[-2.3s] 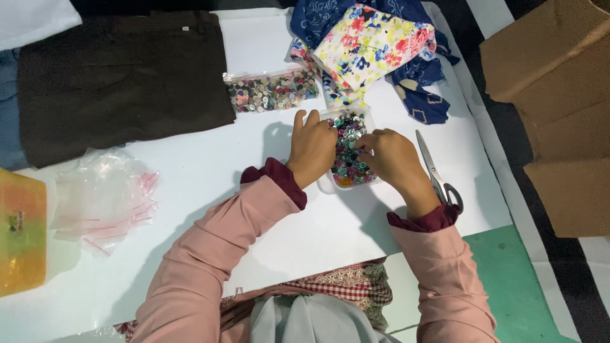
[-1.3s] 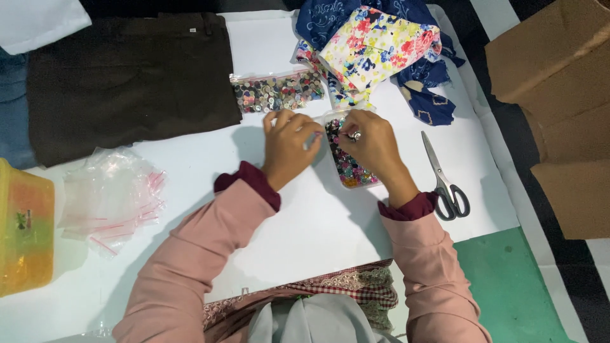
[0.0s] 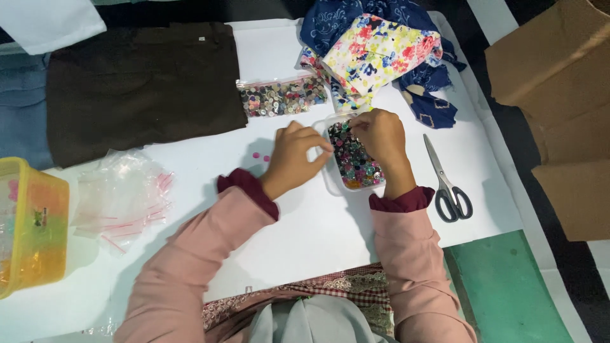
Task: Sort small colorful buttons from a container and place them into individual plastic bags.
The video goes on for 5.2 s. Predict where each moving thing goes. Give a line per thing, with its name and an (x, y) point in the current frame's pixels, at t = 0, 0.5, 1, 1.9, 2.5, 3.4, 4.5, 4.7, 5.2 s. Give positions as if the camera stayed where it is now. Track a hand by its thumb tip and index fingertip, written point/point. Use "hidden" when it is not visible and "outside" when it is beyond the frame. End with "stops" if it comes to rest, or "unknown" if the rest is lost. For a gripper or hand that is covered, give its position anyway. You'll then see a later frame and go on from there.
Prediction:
pink button: hidden hidden hidden (248, 157) (254, 156) (257, 149) stops
pink button: hidden hidden hidden hidden hidden hidden hidden (291, 138) (256, 158)
left hand: (325, 154)/(329, 151) (336, 137)/(333, 144) (339, 136)/(336, 137) (247, 161)/(245, 157) (250, 162)/(252, 145) (338, 153)/(334, 156) (329, 137)/(329, 135) (290, 139)/(289, 137) (255, 163)/(255, 158)
right hand: (357, 130)/(352, 127) (353, 137)/(351, 132) (355, 134)/(354, 127) (265, 161)/(261, 157) (262, 155)/(258, 150) (351, 146)/(348, 141) (338, 128)/(341, 125) (311, 132)/(311, 125) (275, 152)/(272, 151)

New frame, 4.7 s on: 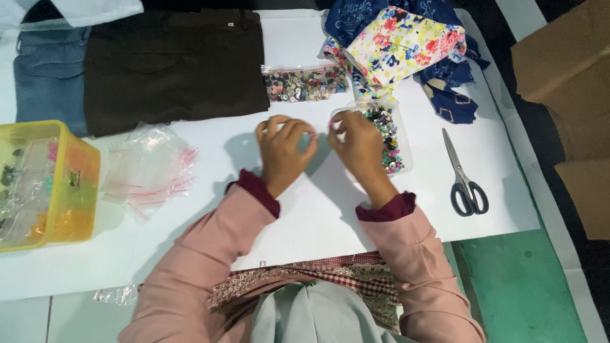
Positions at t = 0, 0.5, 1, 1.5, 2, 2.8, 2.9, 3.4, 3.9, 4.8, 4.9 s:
pink button: (314, 135) (276, 153) stops
pink button: (332, 127) hidden hidden hidden (291, 151) stops
pink button: hidden hidden hidden hidden hidden hidden hidden (364, 155) (280, 159) stops
left hand: (312, 136)/(312, 134) (275, 157)/(275, 153) (276, 157)/(275, 145) (323, 166)/(328, 157) (364, 151)/(364, 156) (365, 154)/(363, 157) (370, 154)/(365, 154) (363, 161)/(364, 154) (279, 163)/(278, 159) stops
right hand: (333, 131)/(333, 123) (295, 148)/(293, 147) (293, 152)/(291, 150) (364, 125)/(363, 121) (381, 159)/(381, 155) (384, 157)/(379, 153) (387, 153)/(384, 150) (377, 140)/(381, 136) (318, 147)/(318, 139) (291, 156)/(288, 153) (289, 157)/(287, 154)

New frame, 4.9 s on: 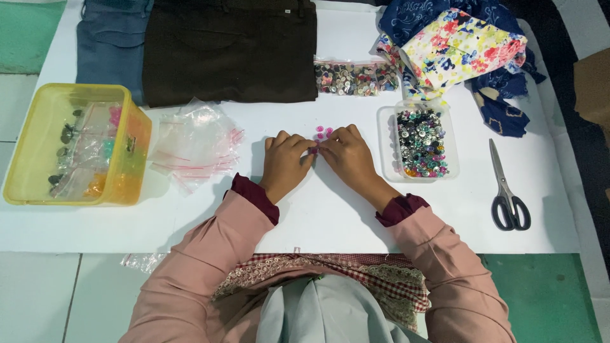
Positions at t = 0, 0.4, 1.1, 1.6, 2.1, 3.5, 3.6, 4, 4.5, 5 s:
small clear zip bag: hidden hidden hidden (201, 168) (199, 172) (295, 116) (295, 115) (304, 122) (301, 128) (300, 127)
left hand: (310, 155)/(314, 146) (309, 153)/(314, 143) (202, 164)/(196, 146) (207, 183)/(186, 147) (204, 187)/(194, 156) (289, 119)/(290, 118) (288, 116)/(290, 116) (319, 134)/(305, 119) (321, 136)/(306, 111) (314, 132)/(300, 109)
right hand: (325, 148)/(324, 144) (325, 148)/(324, 144) (389, 135)/(388, 131) (225, 173)/(216, 167) (213, 173)/(214, 174) (302, 115)/(301, 113) (301, 117)/(301, 114) (310, 123)/(308, 117) (318, 122)/(306, 121) (315, 116)/(305, 110)

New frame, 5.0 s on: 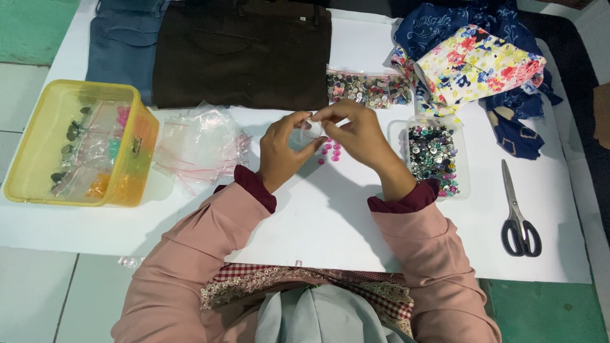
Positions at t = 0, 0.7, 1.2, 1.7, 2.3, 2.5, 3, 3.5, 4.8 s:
pink button: (329, 139) hidden hidden (330, 115) hidden hidden hidden hidden hidden
left hand: (322, 140)/(309, 116) (323, 137)/(311, 115) (323, 137)/(309, 112) (322, 138)/(310, 111) (325, 140)/(312, 113) (326, 140)/(312, 113) (325, 140)/(311, 111) (325, 142)/(312, 113) (319, 130)/(302, 101)
right hand: (325, 124)/(315, 117) (332, 138)/(327, 135) (335, 145)/(329, 140) (332, 119)/(327, 113) (342, 118)/(335, 112) (338, 141)/(339, 134) (336, 139)/(338, 132) (319, 128)/(311, 117) (328, 162)/(321, 155)

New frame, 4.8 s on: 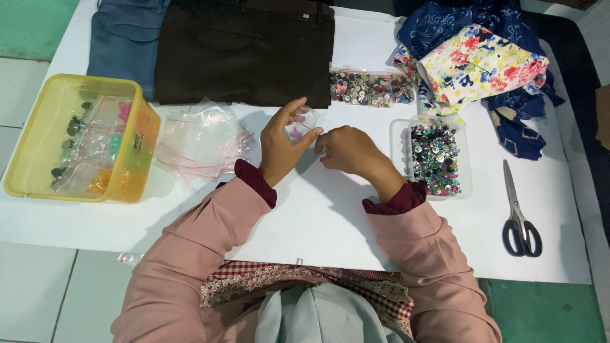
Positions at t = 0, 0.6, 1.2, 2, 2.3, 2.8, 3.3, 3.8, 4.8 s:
small clear zip bag: (299, 126) (299, 124) (306, 131) (305, 129) (307, 132) (312, 131) (320, 118) (277, 137) (93, 155)
pink button: (339, 151) (339, 151) (339, 151) (331, 125) (327, 113) hidden hidden hidden hidden
pink button: (322, 159) (330, 141) hidden hidden hidden hidden hidden hidden hidden
left hand: (321, 129)/(304, 99) (320, 130)/(303, 100) (328, 138)/(316, 107) (323, 133)/(311, 102) (326, 137)/(314, 105) (316, 135)/(317, 105) (320, 126)/(323, 121) (286, 152)/(278, 142) (69, 158)/(42, 142)
right hand: (329, 160)/(322, 154) (332, 145)/(330, 141) (327, 123)/(325, 113) (340, 151)/(338, 147) (326, 120)/(327, 107) (321, 129)/(317, 123) (330, 105)/(334, 96) (277, 132)/(277, 110) (109, 175)/(85, 130)

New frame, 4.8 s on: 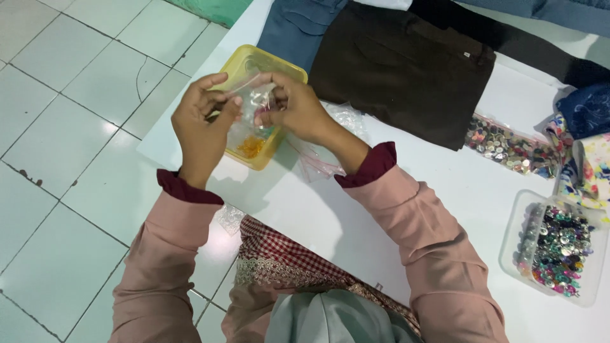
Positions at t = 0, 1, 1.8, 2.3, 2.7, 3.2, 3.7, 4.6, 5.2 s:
small clear zip bag: (250, 103) (271, 97) (274, 79) stops
left hand: (236, 98)/(225, 78) (256, 91)/(260, 70) (260, 73)/(275, 56) (433, 159)/(445, 148) (514, 218)/(528, 211) (526, 221)/(538, 213) (532, 219)/(533, 216) (535, 216)/(553, 216) (538, 216)/(559, 211)
right hand: (252, 124)/(251, 80) (294, 78)/(289, 88) (319, 80)/(312, 81) (495, 167)/(493, 154) (572, 233)/(572, 222) (555, 237)/(555, 225) (553, 238)/(556, 227) (563, 227)/(562, 220) (570, 227)/(570, 220)

